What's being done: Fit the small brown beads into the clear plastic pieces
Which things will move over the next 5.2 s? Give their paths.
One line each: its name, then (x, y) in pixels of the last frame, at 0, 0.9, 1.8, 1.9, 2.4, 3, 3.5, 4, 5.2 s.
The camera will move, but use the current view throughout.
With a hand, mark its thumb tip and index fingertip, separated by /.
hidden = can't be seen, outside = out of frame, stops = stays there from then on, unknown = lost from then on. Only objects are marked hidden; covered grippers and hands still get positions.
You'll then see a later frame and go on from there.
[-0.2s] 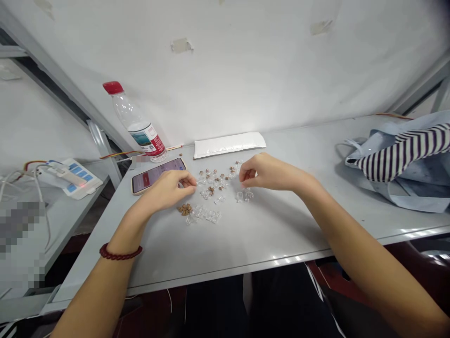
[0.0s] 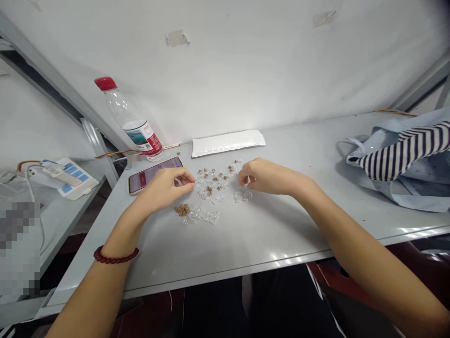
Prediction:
small clear plastic piece: hidden (215, 175) (218, 184) (219, 183) (225, 176) hidden hidden hidden hidden
left hand: (196, 184)/(194, 186) (217, 183)/(213, 182) (224, 192)/(220, 186) (224, 192)/(221, 187) (196, 185)/(195, 186) (187, 205)/(187, 212) (210, 182)/(209, 182) (209, 181)/(210, 182) (211, 186)/(211, 176)
right hand: (253, 186)/(245, 191) (219, 173)/(218, 173) (217, 185)/(211, 186) (219, 184)/(211, 185) (227, 175)/(224, 178) (224, 198)/(219, 204) (218, 190)/(214, 191) (213, 188)/(212, 192) (231, 188)/(229, 188)

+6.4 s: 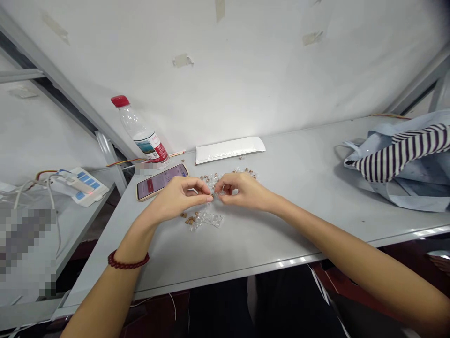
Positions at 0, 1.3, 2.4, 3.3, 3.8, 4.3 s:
small clear plastic piece: hidden hidden (215, 190) (222, 184) (221, 188) hidden
left hand: (213, 196)/(209, 196) (199, 181)/(197, 176) (210, 195)/(215, 189) (222, 196)/(226, 181) (223, 195)/(224, 185) (197, 215)/(197, 216)
right hand: (224, 198)/(217, 196) (252, 202)/(245, 206) (225, 200)/(216, 201) (222, 188)/(220, 192) (221, 188)/(221, 195) (230, 188)/(227, 188)

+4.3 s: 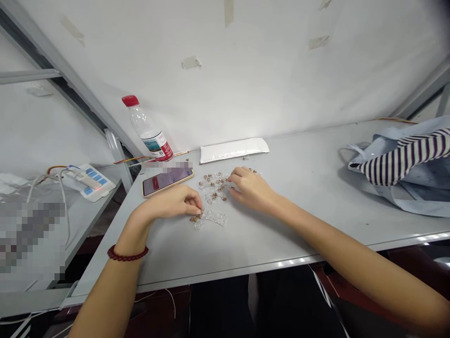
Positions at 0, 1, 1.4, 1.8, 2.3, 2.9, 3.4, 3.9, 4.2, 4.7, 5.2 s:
small clear plastic piece: hidden (215, 187) (219, 183) (224, 186) (227, 181) hidden hidden hidden hidden hidden hidden
small clear plastic piece: hidden hidden hidden hidden hidden hidden hidden (216, 197) (216, 198) (220, 185) (223, 182)
left hand: (201, 213)/(201, 214) (209, 198)/(208, 199) (217, 192)/(214, 187) (226, 196)/(221, 190) (225, 193)/(222, 192) (205, 205)/(205, 211) (203, 209)/(197, 214) (205, 202)/(202, 205) (200, 208)/(202, 212) (220, 183)/(218, 181) (220, 182)/(222, 181)
right hand: (233, 187)/(230, 187) (222, 191)/(218, 187) (224, 182)/(220, 181) (225, 183)/(221, 183) (229, 180)/(226, 182) (215, 212)/(207, 210) (223, 208)/(222, 215) (222, 203)/(218, 202) (222, 203)/(218, 202) (223, 193)/(220, 194) (226, 186)/(223, 189)

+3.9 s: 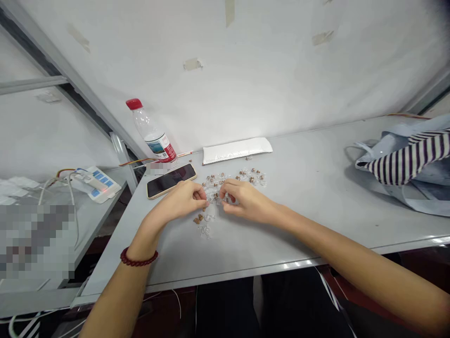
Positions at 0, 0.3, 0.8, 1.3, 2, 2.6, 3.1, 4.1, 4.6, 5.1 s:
small clear plastic piece: (219, 198) (219, 199) (223, 186) (226, 183) (232, 183) hidden hidden hidden hidden hidden
small clear plastic piece: hidden hidden hidden hidden hidden hidden (212, 189) (217, 185) (222, 189) (227, 181)
left hand: (208, 203)/(205, 206) (203, 209)/(205, 213) (222, 184)/(220, 182) (223, 183)/(225, 181) (200, 200)/(203, 197) (195, 216)/(200, 223) (205, 197)/(210, 203) (215, 184)/(216, 188) (221, 192)/(227, 197) unknown
right hand: (225, 203)/(221, 203) (225, 204)/(221, 203) (226, 194)/(223, 195) (229, 187)/(226, 189) (238, 186)/(234, 186) (210, 223)/(206, 223) (222, 189)/(214, 187) (220, 185)/(216, 187) (221, 191)/(216, 193) (229, 182)/(225, 184)

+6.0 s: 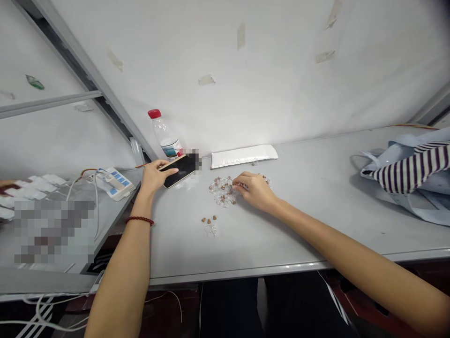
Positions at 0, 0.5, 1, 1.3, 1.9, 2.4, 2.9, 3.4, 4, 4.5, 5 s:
small clear plastic piece: hidden hidden hidden hidden hidden hidden hidden hidden hidden (218, 211) (224, 201)
left hand: (179, 169)/(173, 166) (178, 170)/(174, 168) (213, 215)/(215, 214) (216, 219)/(220, 222) (230, 188)/(228, 187) (233, 186)/(232, 186) (236, 192)/(237, 187) (206, 216)/(207, 209) (204, 219)/(207, 222) (207, 212)/(213, 215) (226, 204)/(223, 203)
right hand: (237, 186)/(232, 188) (226, 198)/(220, 194) (229, 204)/(224, 204) (235, 199)/(230, 205) (231, 191)/(228, 180) (233, 188)/(234, 180) (232, 188)/(235, 180) (237, 185)/(233, 186) (213, 242)/(210, 228) (226, 215)/(219, 215) (225, 204)/(223, 203)

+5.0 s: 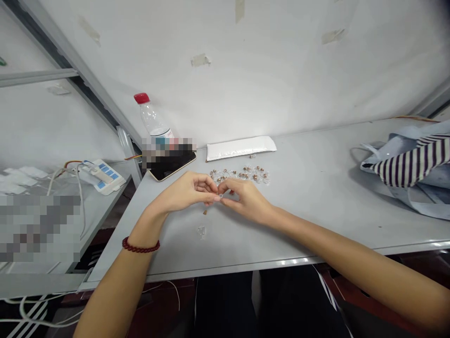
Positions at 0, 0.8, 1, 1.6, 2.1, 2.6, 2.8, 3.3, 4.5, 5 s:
small clear plastic piece: (219, 195) (224, 192) (225, 191) (226, 183) hidden hidden hidden hidden hidden hidden
small clear plastic piece: (202, 232) (202, 232) (202, 232) (202, 232) (208, 222) (213, 214) (218, 199) (219, 200) (223, 193) hidden
small brown bead: (205, 212) (205, 212) (205, 212) (205, 212) (205, 212) (205, 212) (214, 200) (217, 201) hidden hidden
left hand: (221, 199)/(217, 198) (227, 194)/(226, 194) (228, 193)/(231, 200) (214, 197)/(209, 200) (202, 210)/(202, 214) (204, 213)/(207, 214) (210, 206)/(215, 208) (219, 204)/(216, 205) (223, 196)/(217, 206) (212, 202)/(211, 202)
right hand: (220, 199)/(218, 198) (222, 193)/(222, 201) (225, 191)/(225, 200) (229, 182)/(228, 184) (210, 230)/(198, 235) (225, 217)/(216, 220) (225, 202)/(220, 205) (225, 201)/(220, 206) (226, 194)/(223, 199) (232, 196)/(233, 199)

